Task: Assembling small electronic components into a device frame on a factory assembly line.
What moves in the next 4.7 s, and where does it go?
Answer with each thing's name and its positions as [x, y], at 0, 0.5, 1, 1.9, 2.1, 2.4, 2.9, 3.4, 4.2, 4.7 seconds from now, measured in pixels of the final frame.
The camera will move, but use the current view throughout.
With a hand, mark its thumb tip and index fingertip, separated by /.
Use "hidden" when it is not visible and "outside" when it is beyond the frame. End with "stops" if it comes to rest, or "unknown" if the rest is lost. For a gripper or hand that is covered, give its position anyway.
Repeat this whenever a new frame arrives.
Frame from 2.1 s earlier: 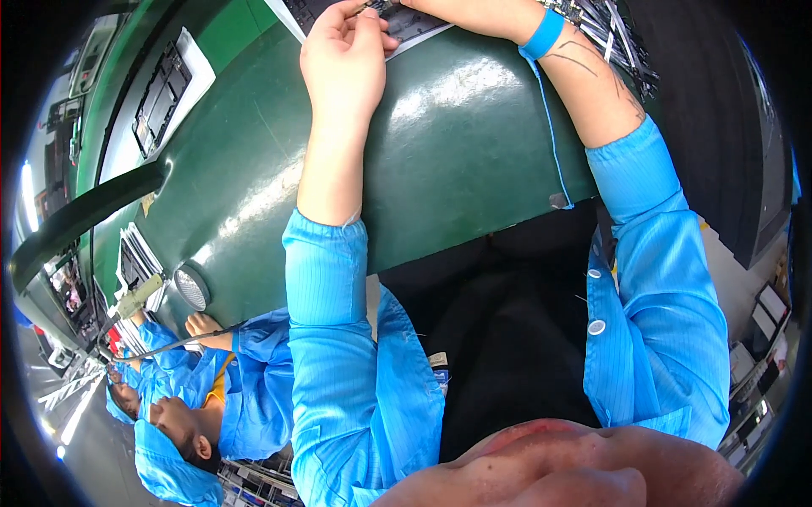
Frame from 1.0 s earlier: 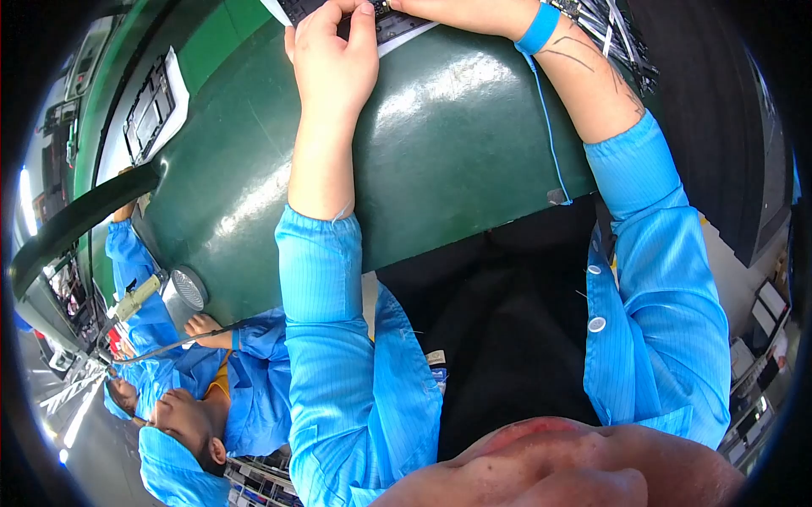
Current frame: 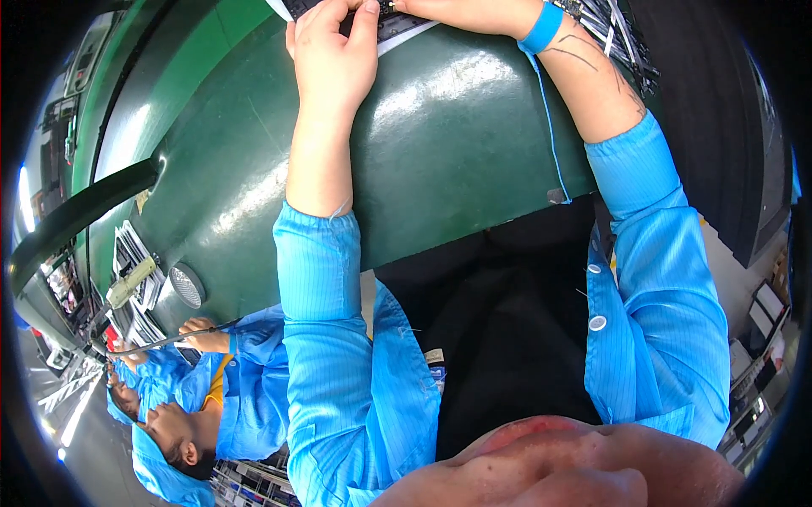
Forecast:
black device frame on white sheet: [387, 25] [387, 25] [387, 25] [387, 25] [387, 25] [387, 25] [347, 29] [349, 30] [347, 35] [343, 35]
small circuit board with ribbon cable: [384, 6] [390, 12] [388, 15] [385, 13] [396, 13] [389, 20] [370, 28] [362, 42] stops
left hand: [371, 4]/[369, 5] [374, 8]/[371, 8] [376, 11]/[372, 13] [370, 24]/[376, 21] [380, 20]/[378, 22] [378, 21]/[382, 20] [297, 12]/[274, 9] [299, 18]/[281, 10] [284, 7]/[285, 9] [291, 7]/outside
right hand: [406, 4]/outside [408, 8]/[407, 2] [408, 13]/[407, 6] [407, 15]/[404, 8] [410, 15]/[408, 6] [404, 11]/[400, 5] outside [393, 15]/[399, 5] stops

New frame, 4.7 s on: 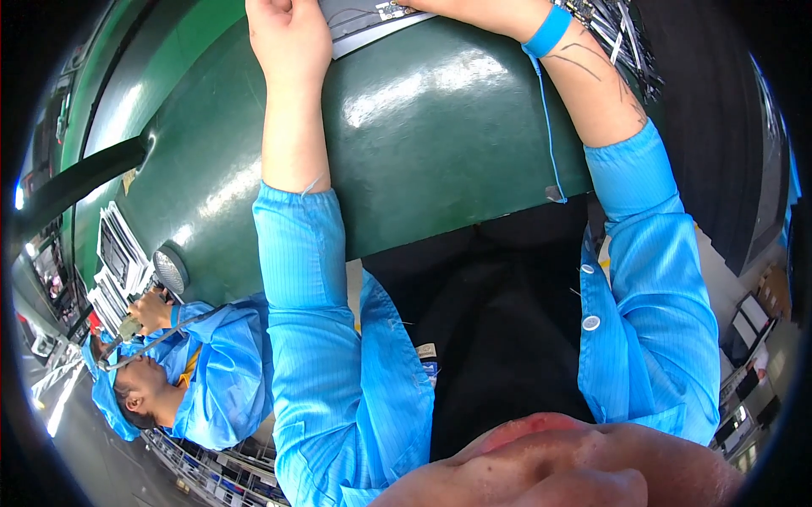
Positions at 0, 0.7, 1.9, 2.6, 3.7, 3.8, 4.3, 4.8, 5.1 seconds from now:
black device frame on white sheet: [355, 13] [364, 7] outside outside stops
small circuit board with ribbon cable: [392, 10] [407, 7] outside outside stops
left hand: outside outside outside outside outside outside outside [383, 2]/outside [388, 2]/outside
right hand: outside outside outside outside outside outside [419, 8]/outside outside outside

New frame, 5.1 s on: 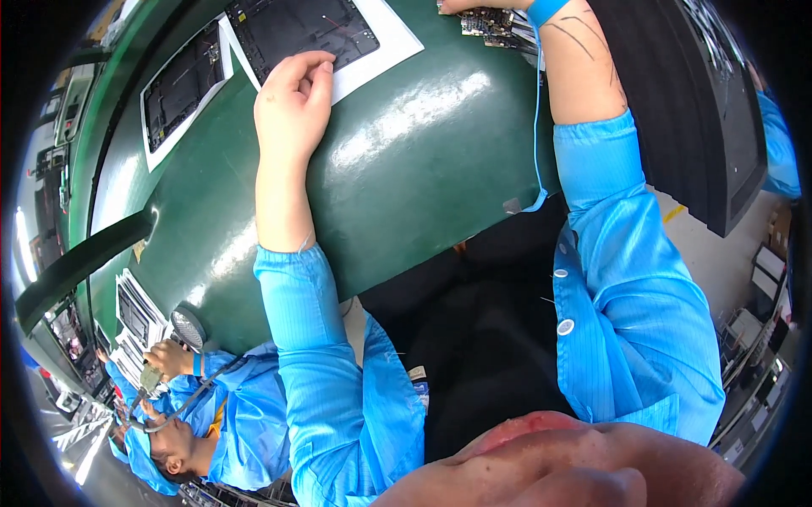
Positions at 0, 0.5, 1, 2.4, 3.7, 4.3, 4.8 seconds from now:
black device frame on white sheet: [304, 30] [307, 38] [294, 47] [320, 74] stops
small circuit board with ribbon cable: hidden hidden hidden [299, 54] [250, 66] [213, 89] [311, 58]
left hand: [325, 68]/[325, 60] [326, 68]/[329, 61] [325, 64]/[325, 54] [296, 54]/[295, 47] [245, 72]/[239, 50] [217, 84]/[203, 82] [301, 54]/[299, 45]
right hand: [447, 1]/outside outside outside [327, 18]/[316, 9] [349, 25]/[355, 19] [338, 32]/[333, 30] [333, 49]/[329, 41]

